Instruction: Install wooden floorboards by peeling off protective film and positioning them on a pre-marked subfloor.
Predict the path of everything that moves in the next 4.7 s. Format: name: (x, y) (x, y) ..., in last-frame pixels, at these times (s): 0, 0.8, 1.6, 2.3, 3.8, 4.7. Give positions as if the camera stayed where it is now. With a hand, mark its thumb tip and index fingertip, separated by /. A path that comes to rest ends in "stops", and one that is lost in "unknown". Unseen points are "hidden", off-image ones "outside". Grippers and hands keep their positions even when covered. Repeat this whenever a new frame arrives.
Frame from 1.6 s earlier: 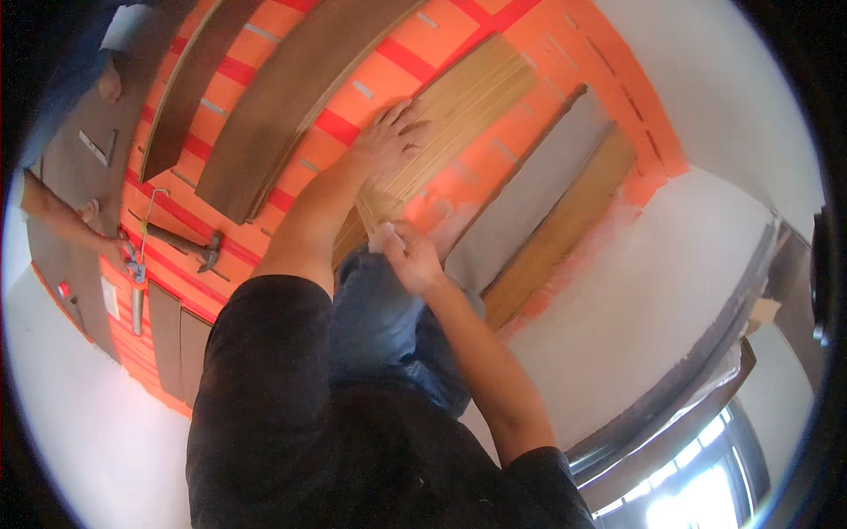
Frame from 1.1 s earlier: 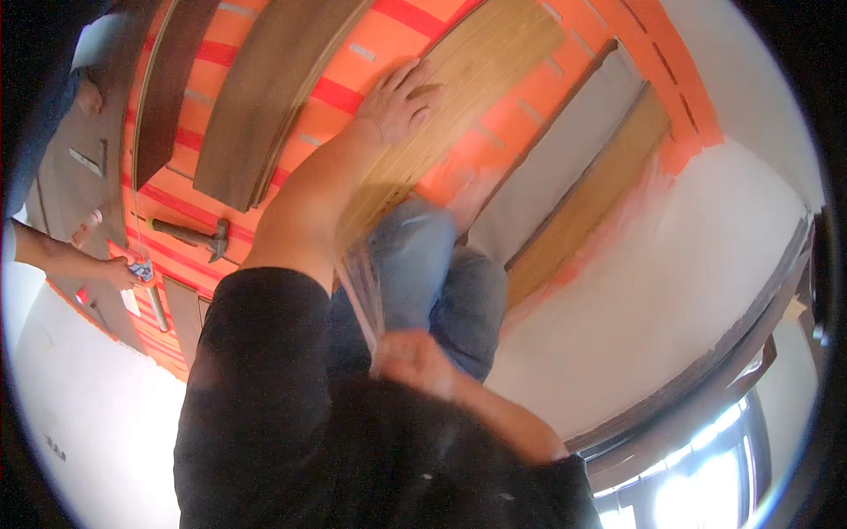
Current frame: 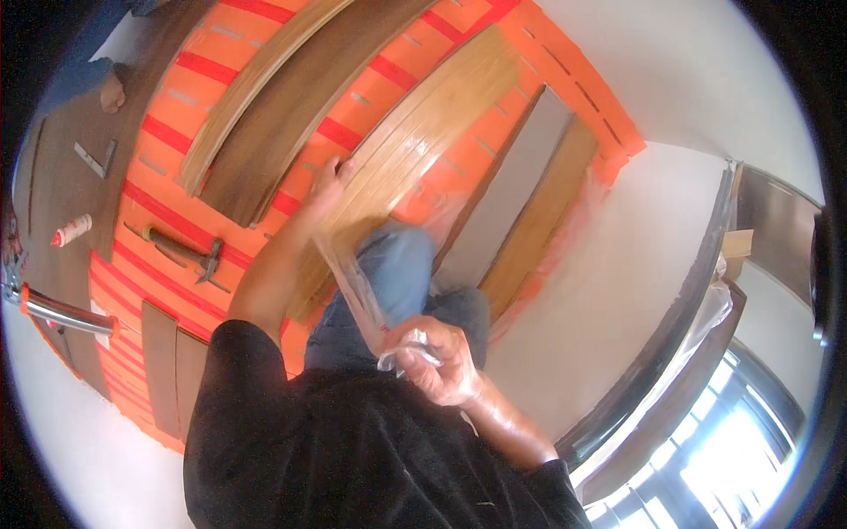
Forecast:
brown wooden floorboard with tan underside: (397, 156) (376, 146) (396, 135) (384, 153) (364, 186) (390, 128)
clear plastic film: (377, 317) (420, 214) (408, 244) (426, 246) (361, 267) (507, 200)
left hand: (351, 161)/(342, 161) (308, 171)/(305, 160) (387, 127)/(379, 99) (383, 124)/(379, 97) (386, 122)/(374, 97) (382, 121)/(370, 95)
right hand: (401, 351)/(394, 348) (439, 252)/(444, 231) (424, 274)/(425, 277) (462, 258)/(473, 237) (350, 310)/(347, 304) (528, 209)/(536, 202)

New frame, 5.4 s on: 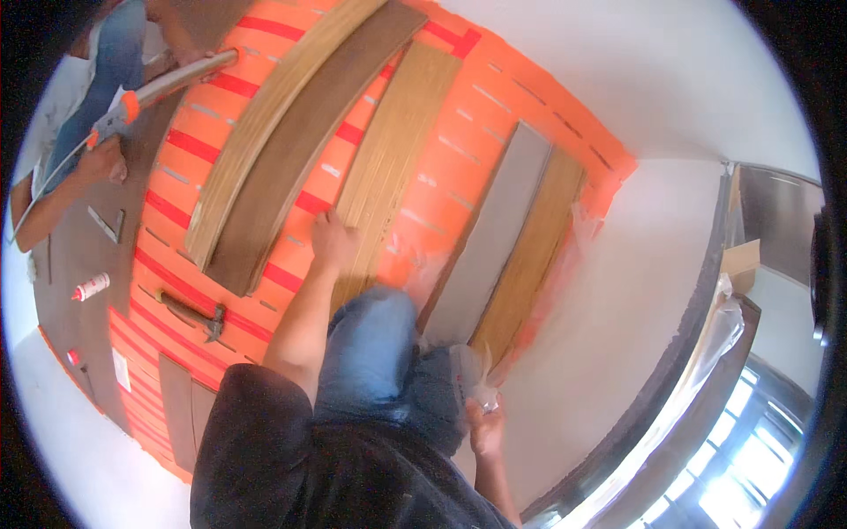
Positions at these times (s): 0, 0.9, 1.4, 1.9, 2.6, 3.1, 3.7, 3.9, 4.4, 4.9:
brown wooden floorboard with tan underside: (384, 172) (363, 224) (346, 249) (363, 235) (363, 235) (368, 231) (378, 231) (386, 228) (377, 183) (376, 174)
clear plastic film: (474, 377) (456, 412) (467, 423) (421, 393) (457, 459) hidden hidden hidden hidden hidden
left hand: (349, 225)/(329, 204) (366, 267)/(363, 242) (341, 316)/(343, 303) (411, 436)/(428, 399) (395, 413)/(422, 380) (319, 303)/(298, 276) (325, 300)/(315, 280) (325, 306)/(317, 289) (325, 265)/(316, 249) (327, 238)/(315, 225)
right hand: (470, 400)/(478, 393) (450, 443)/(464, 435) (470, 445)/(479, 436) (461, 407)/(437, 377) (450, 464)/(479, 448) (433, 481)/(442, 479) (463, 447)/(469, 439) (465, 444)/(470, 434) (468, 437)/(472, 428) (468, 437)/(471, 429)

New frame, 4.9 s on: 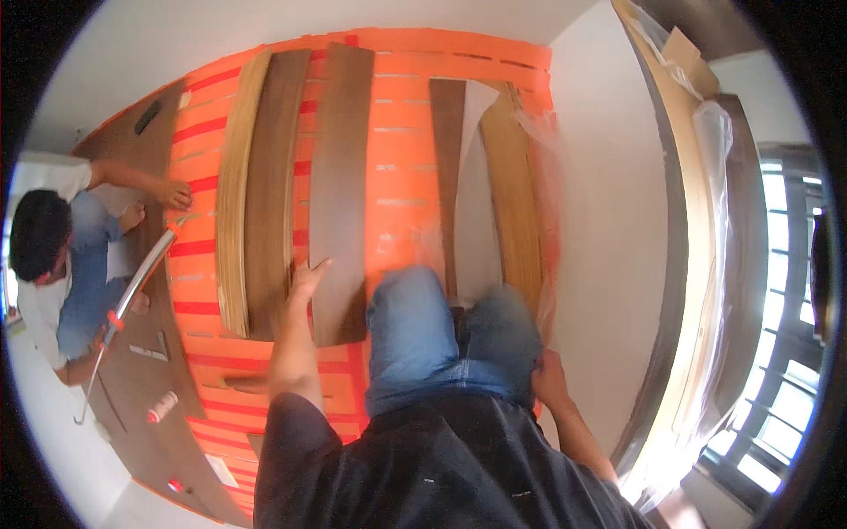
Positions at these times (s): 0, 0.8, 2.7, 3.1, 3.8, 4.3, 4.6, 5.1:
brown wooden floorboard with tan underside: (340, 192) (336, 186) (343, 224) stops
brown wooden floorboard with printed tan underside: (446, 185) (446, 185) (457, 219) (445, 207) (434, 246) (413, 234) (400, 248) (317, 256)
white foam packing sheet: (476, 198) (476, 198) (500, 243) (496, 263) (479, 254) stops
clear plastic wrapping: hidden (434, 340) (434, 340) (434, 340) (435, 356) (453, 342) (466, 340) (524, 310)
left hand: (329, 262)/(316, 258) (364, 235)/(362, 231) (450, 264)/(444, 253) (441, 265)/(439, 260) (438, 246)/(431, 240) (392, 239)/(393, 235) (363, 275)/(367, 260) (294, 345)/(299, 331)
right hand: (541, 367)/(540, 359) (518, 285)/(525, 278) (475, 271)/(483, 256) (461, 302)/(464, 280) (484, 343)/(490, 328) (476, 353)/(480, 338) (447, 373)/(450, 359) (543, 354)/(552, 337)

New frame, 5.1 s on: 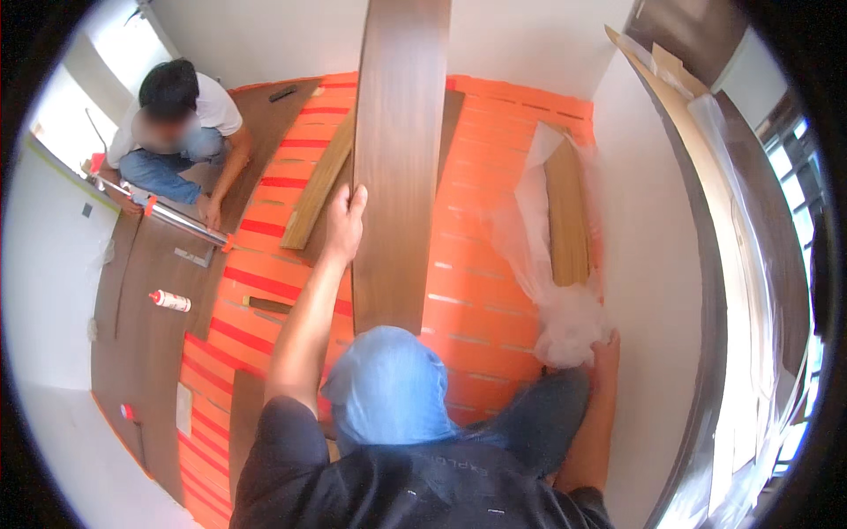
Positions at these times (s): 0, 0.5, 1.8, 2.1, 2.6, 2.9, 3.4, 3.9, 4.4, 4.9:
brown wooden floorboard with printed tan underside: (397, 165) (453, 91) (372, 356) (385, 303) (402, 295) (416, 319) (450, 288) (551, 267) (532, 248) (503, 255)
left hand: (360, 186)/(366, 189) (373, 236)/(385, 245) (331, 406)/(340, 392) (297, 375)/(309, 361) (266, 353)/(282, 337) (287, 343)/(306, 326) (335, 237)/(356, 230) (520, 220)/(521, 215) (513, 215)/(515, 213) (487, 268)/(491, 252)
right hand: (590, 344)/(599, 330) (434, 276)/(440, 263) (448, 343)/(434, 328) (441, 306)/(428, 280) (577, 262)/(578, 254) (589, 314)/(590, 308) (606, 377)/(600, 372) (606, 409)/(595, 402) (547, 351)/(544, 348) (485, 351)/(487, 355)

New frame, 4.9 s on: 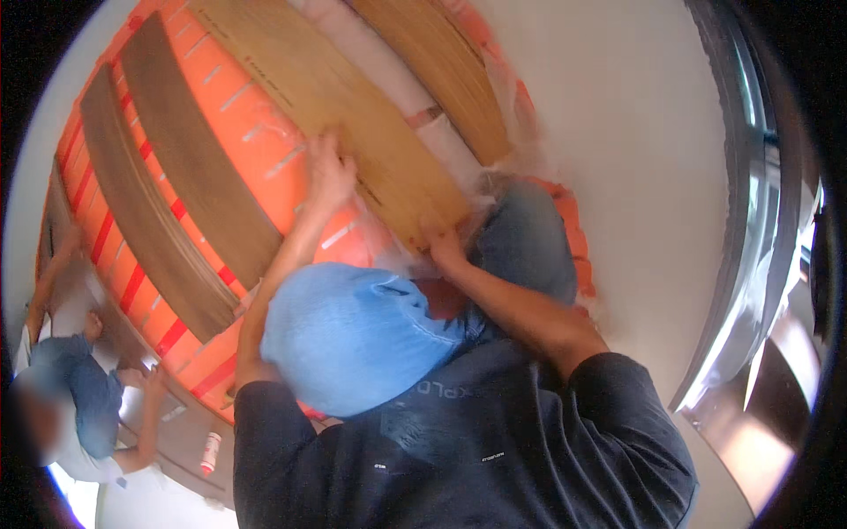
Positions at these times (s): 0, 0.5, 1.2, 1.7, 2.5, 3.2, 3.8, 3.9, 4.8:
brown wooden floorboard with printed tan underside: (347, 116) (345, 120) (344, 133) (344, 133) (349, 142) (339, 167) (287, 168) (287, 173) (287, 190)
small scrap of plastic film: hidden (433, 245) (422, 252) (419, 250) (423, 250) (440, 271) (474, 244) (469, 243) (449, 290)
left hand: (344, 151)/(330, 129) (415, 225)/(412, 187) (406, 234)/(402, 191) (409, 235)/(401, 193) (376, 222)/(356, 189) (318, 235)/(306, 197) (277, 317)/(267, 247) (277, 319)/(267, 248) (267, 326)/(263, 259)
right hand: (422, 224)/(426, 218) (443, 212)/(440, 215) (437, 213)/(433, 210) (432, 210)/(432, 210) (439, 205)/(437, 196) (468, 214)/(441, 196) (501, 265)/(485, 245) (497, 269)/(483, 251) (492, 321)/(493, 316)

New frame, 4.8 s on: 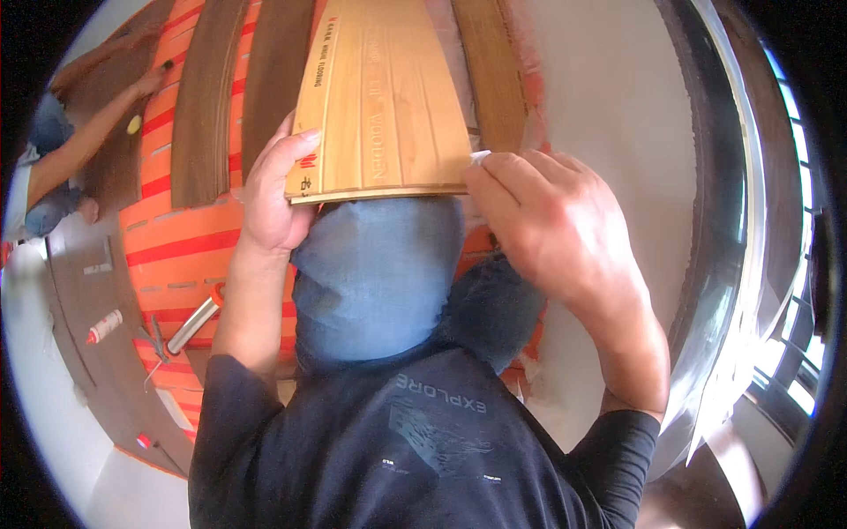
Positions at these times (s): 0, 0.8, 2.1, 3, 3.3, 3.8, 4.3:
brown wooden floorboard with printed tan underside: (379, 79) (377, 82) (379, 84) (382, 88) (397, 90) (397, 89) (420, 86)
small scrap of plastic film: (478, 157) (469, 163) hidden (480, 145) (528, 145) (514, 148) (500, 151)
left hand: (307, 133)/(333, 102) (307, 131)/(331, 101) (312, 126)/(335, 102) (310, 129)/(335, 102) (331, 126)/(353, 101) (324, 126)/(347, 103) (383, 130)/(374, 57)
right hand: (496, 204)/(500, 197) (486, 208)/(497, 211) (475, 207)/(474, 202) (491, 208)/(476, 184) (501, 213)/(512, 215) (509, 189)/(512, 180) (512, 204)/(502, 178)

